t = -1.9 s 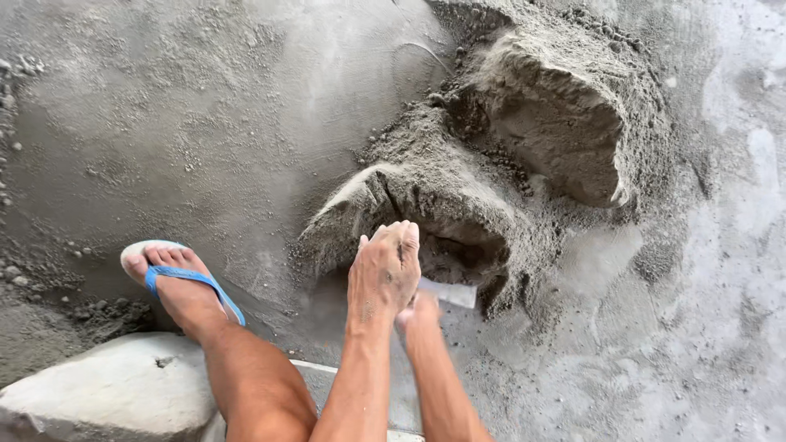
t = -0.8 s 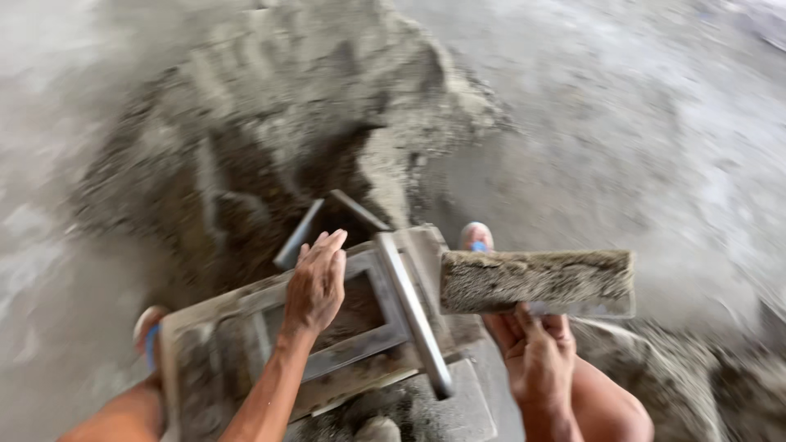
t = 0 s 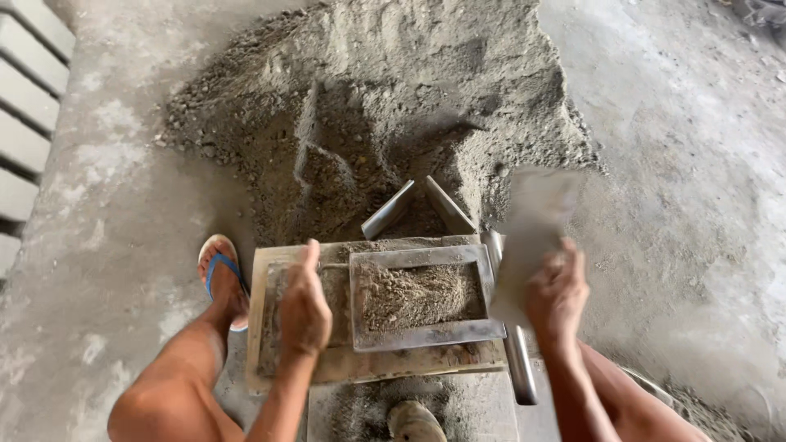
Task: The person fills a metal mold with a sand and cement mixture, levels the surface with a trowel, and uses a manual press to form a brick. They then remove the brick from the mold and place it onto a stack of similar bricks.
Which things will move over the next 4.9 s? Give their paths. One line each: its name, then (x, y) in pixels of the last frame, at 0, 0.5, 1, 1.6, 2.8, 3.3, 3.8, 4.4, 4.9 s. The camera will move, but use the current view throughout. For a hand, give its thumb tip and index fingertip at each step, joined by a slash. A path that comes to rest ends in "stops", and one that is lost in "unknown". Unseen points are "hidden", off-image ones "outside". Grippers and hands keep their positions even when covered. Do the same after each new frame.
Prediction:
flat rectangular metal trowel: (534, 243) (450, 304) (511, 267) (463, 270) (491, 283) (468, 265) (569, 280) outside hidden
left hand: (320, 280)/(325, 250) (383, 287)/(378, 258) (396, 284)/(388, 255) (378, 282)/(377, 254) (394, 283)/(389, 253) (391, 277)/(387, 248) (461, 273)/(466, 248) (782, 413)/(755, 408) (640, 324)/(642, 324)
right hand: (543, 263)/(548, 253) (456, 313)/(496, 279) (522, 276)/(531, 269) (471, 283)/(483, 279) (506, 290)/(525, 263) (497, 264)/(492, 256) (582, 302)/(596, 287) outside (689, 340)/(682, 350)

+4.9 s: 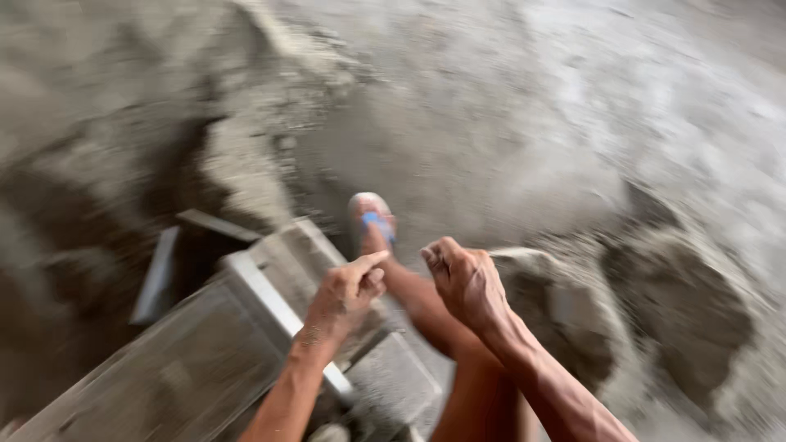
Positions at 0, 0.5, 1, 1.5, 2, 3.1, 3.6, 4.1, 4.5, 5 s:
metal brick mold with two handles: (166, 374) (166, 374) (166, 374) (166, 374) (166, 374) (166, 374) (166, 374) (166, 374) (166, 374) (199, 386)
metal press plate with thick handle: hidden outside outside (159, 387) (171, 378) (169, 407) (161, 393) (163, 385) (168, 389) (177, 391)
steel pipe: (289, 325) (289, 325) (289, 325) (280, 337) (280, 336) outside outside outside outside (313, 299)
left hand: (379, 277)/(392, 268) outside outside (165, 421)/(140, 386) (184, 405)/(153, 368) outside/(84, 417) outside/(82, 414) outside/(81, 413) outside/(83, 414) outside
right hand: (429, 261)/(436, 270) outside (255, 342)/(268, 317) (285, 336)/(293, 338) (283, 336)/(295, 316) outside outside outside outside (278, 295)/(310, 303)

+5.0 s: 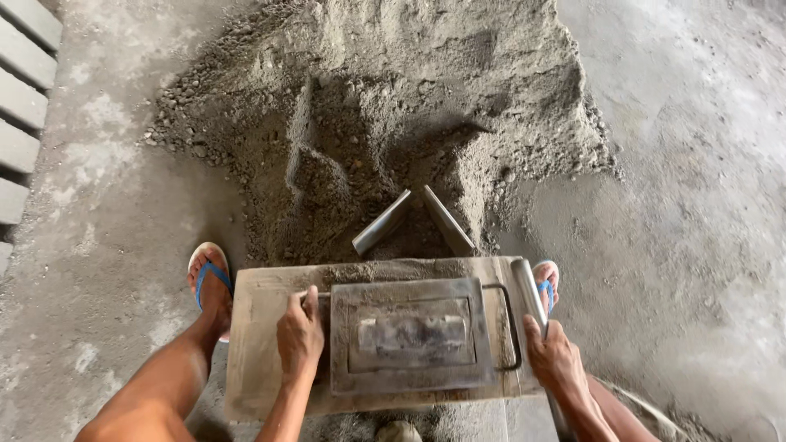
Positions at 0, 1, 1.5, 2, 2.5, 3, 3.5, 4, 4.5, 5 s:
metal brick mold with two handles: (411, 336) outside outside (415, 431) stops
metal press plate with thick handle: (411, 334) outside outside outside outside outside (280, 340) (272, 320) stops
steel pipe: (543, 344) (522, 330) stops
fresh gray cement brick: hidden hidden outside outside outside outside outside outside outside (382, 336)
left hand: (314, 298)/(313, 308) (350, 362)/(338, 367) (326, 440)/outside (333, 435)/outside outside outside (302, 350)/(267, 344) (315, 403)/(310, 395) outside (208, 299)/(283, 301)
right hand: (532, 326)/(538, 345) outside (513, 433)/outside outside/(508, 435) outside outside (301, 328)/(289, 292) (428, 386)/(419, 377) outside (452, 250)/(408, 271)

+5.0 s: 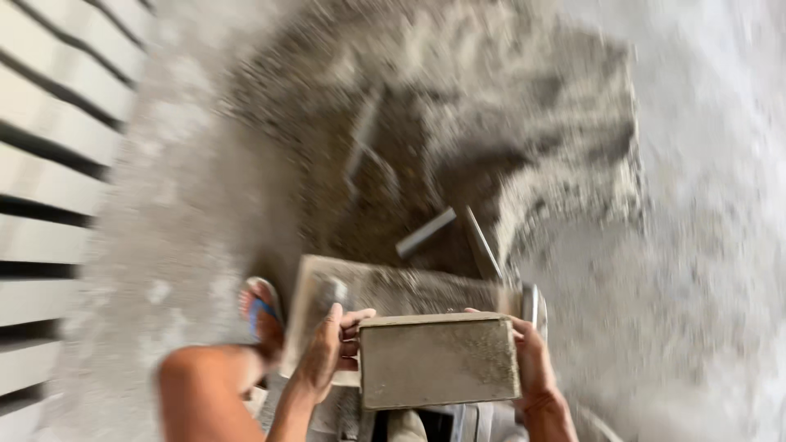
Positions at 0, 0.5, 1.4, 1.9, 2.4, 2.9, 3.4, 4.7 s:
fresh gray cement brick: (438, 360) outside outside outside outside outside outside hidden

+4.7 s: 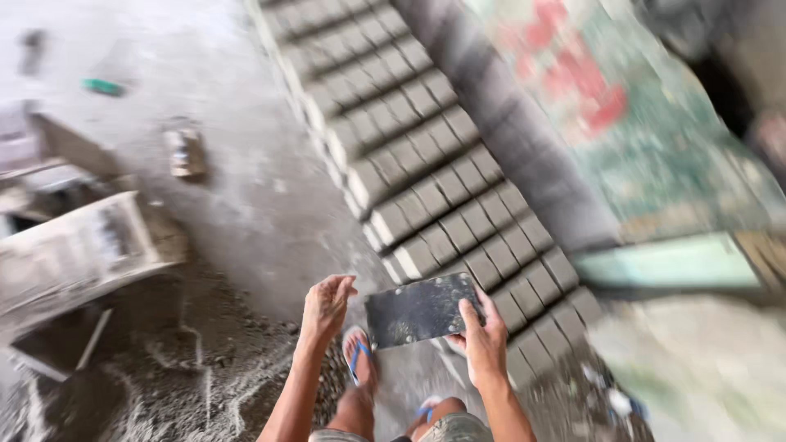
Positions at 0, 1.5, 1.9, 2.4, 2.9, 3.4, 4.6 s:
black rectangular base plate: (424, 309) outside outside (4, 285) (40, 279) stops
left hand: (352, 285)/(359, 289) outside outside outside/(36, 276) (37, 268)/(67, 271) outside/(6, 235) (64, 208)/(59, 199)
right hand: (465, 309)/(469, 293) outside outside outside outside outside outside

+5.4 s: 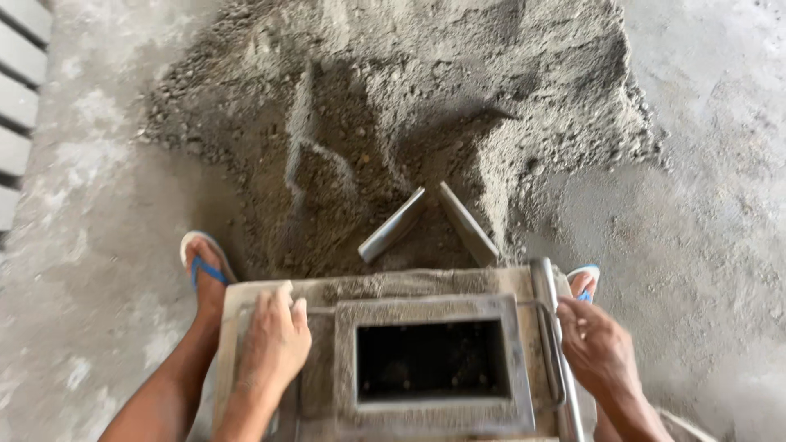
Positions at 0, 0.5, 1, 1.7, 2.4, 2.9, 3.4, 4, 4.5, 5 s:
metal scoop plate with rolled edge: (392, 225) (405, 208) (405, 156) (333, 239) (360, 197) (375, 211) (402, 252) (413, 345) (370, 311) (379, 303)
metal scoop plate with rolled edge: (468, 225) (454, 204) (468, 149) (449, 219) (450, 194) (527, 212) (529, 260) (457, 398) (431, 360) outside
left hand: (307, 309)/(303, 296) (406, 219)/(396, 223) (392, 161)/(393, 169) (334, 236)/(328, 249) (363, 210)/(365, 218) (377, 257)/(373, 238) (386, 283)/(384, 285) (358, 342)/(403, 334) (359, 374)/(354, 344) (358, 356)/(372, 330)
right hand: (557, 314)/(552, 308) (460, 211)/(468, 210) (470, 151)/(472, 158) (449, 217)/(452, 232) (454, 201)/(448, 216) (521, 244)/(509, 271) (562, 291)/(542, 327) (504, 400)/(506, 412) (490, 379)/(453, 364) outside

